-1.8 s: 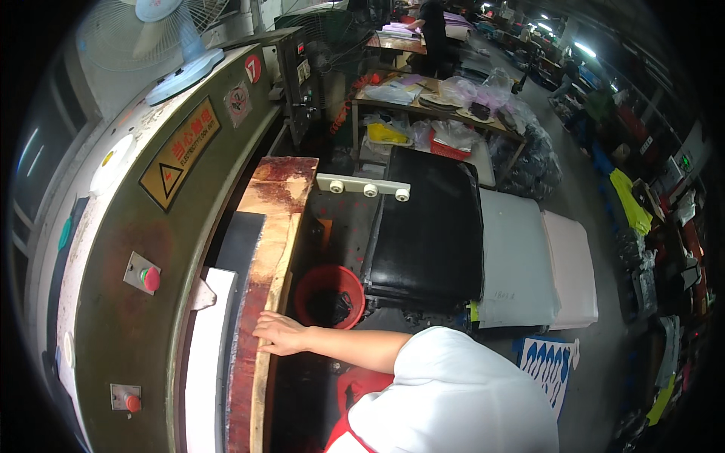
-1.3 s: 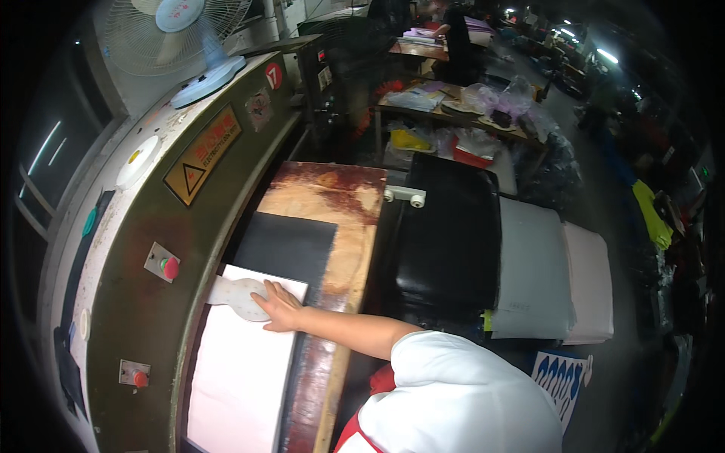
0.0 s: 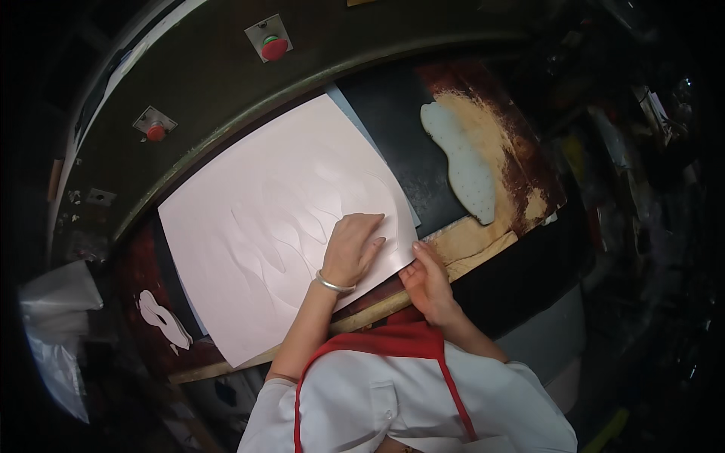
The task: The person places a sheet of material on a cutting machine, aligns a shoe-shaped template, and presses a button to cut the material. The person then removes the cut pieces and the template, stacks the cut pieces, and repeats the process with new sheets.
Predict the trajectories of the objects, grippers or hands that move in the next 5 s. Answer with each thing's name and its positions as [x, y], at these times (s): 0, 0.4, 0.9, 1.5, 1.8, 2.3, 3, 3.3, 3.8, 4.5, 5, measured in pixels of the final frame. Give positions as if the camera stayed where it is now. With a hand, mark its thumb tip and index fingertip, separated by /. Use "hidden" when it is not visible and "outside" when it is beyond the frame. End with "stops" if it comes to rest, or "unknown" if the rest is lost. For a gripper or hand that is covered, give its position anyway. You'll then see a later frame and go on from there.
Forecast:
large pale pink sheet: [283, 221] [282, 218] [278, 236] [295, 240] [292, 247] [297, 240] [297, 250] [304, 243] [300, 242] [285, 255] [289, 248]
bunch of pink shoe-shaped cutouts: [368, 215] [341, 199] [323, 199] [196, 191] [241, 214] [298, 241] [265, 290] [171, 252] [276, 274] [212, 311] [233, 337]
left hand: [372, 243]/[373, 221] [293, 194]/[308, 193] [278, 186]/[297, 188] [207, 214]/[208, 198] [371, 310]/[368, 285] [253, 232]/[274, 223] [333, 340]/[331, 322] [140, 266]/[151, 256] [233, 265]/[247, 256] [174, 309]/[186, 293] [196, 316]/[219, 300]
right hand: [416, 246]/[413, 236] [402, 247]/[416, 220] [383, 227]/[400, 223] [375, 253]/[391, 266] [385, 238]/[390, 281] [323, 253]/[340, 259] [352, 267]/[356, 309] [348, 313]/[364, 315] [282, 286]/[297, 293] [281, 329]/[290, 324] [256, 340]/[244, 322]

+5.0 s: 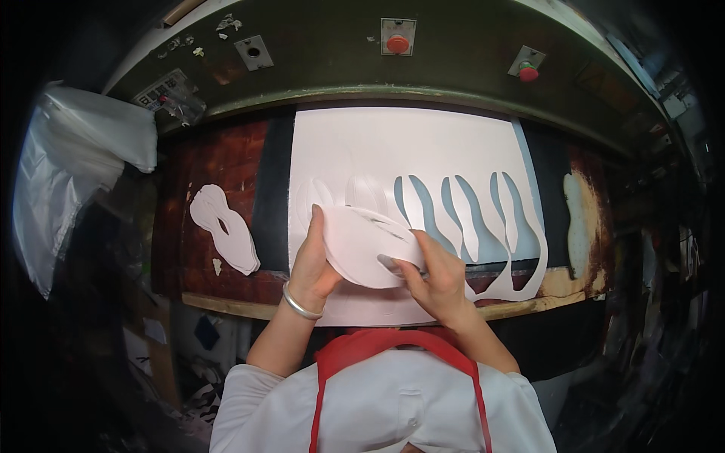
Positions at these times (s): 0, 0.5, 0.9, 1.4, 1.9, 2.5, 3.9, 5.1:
bunch of pink shoe-shaped cutouts: [367, 246] [351, 218] [376, 246] [349, 229] [341, 229] [327, 194] [252, 206] [147, 169]
single pink forked cutout: hidden [593, 235] [593, 254] stops
left hand: [320, 208]/[353, 208] [312, 184]/[319, 174] [374, 275]/[397, 270] [366, 268]/[376, 247] [322, 223]/[327, 212] [286, 158]/[290, 156] [266, 195]/[276, 193] [114, 170]/[119, 164]
right hand: [401, 258]/[416, 228] [609, 241]/[619, 244] [414, 271]/[409, 295] [428, 258]/[416, 292] [417, 320]/[409, 321] [364, 222]/[370, 242] [321, 262]/[332, 259] [380, 280]/[381, 263]

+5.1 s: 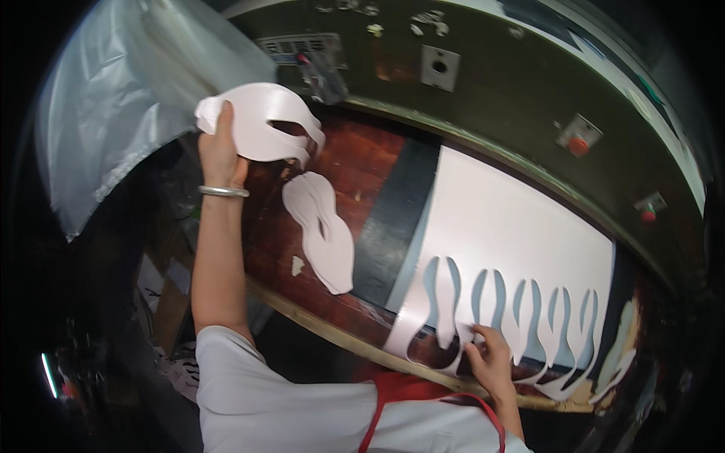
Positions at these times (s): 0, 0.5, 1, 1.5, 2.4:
large pale pink sheet: [515, 272] [508, 268] [513, 269] [518, 301] [490, 283]
bunch of pink shoe-shaped cutouts: [261, 122] [234, 123] [319, 225] stops
left hand: [224, 106]/[230, 102] [208, 121]/[210, 116] [325, 282]/[337, 257] [393, 312]/[400, 309] [374, 247]/[368, 235]
right hand: [470, 345]/[475, 330] [518, 342]/[516, 338] [582, 359]/[583, 356] [577, 354]/[586, 355] [586, 366]/[610, 356]

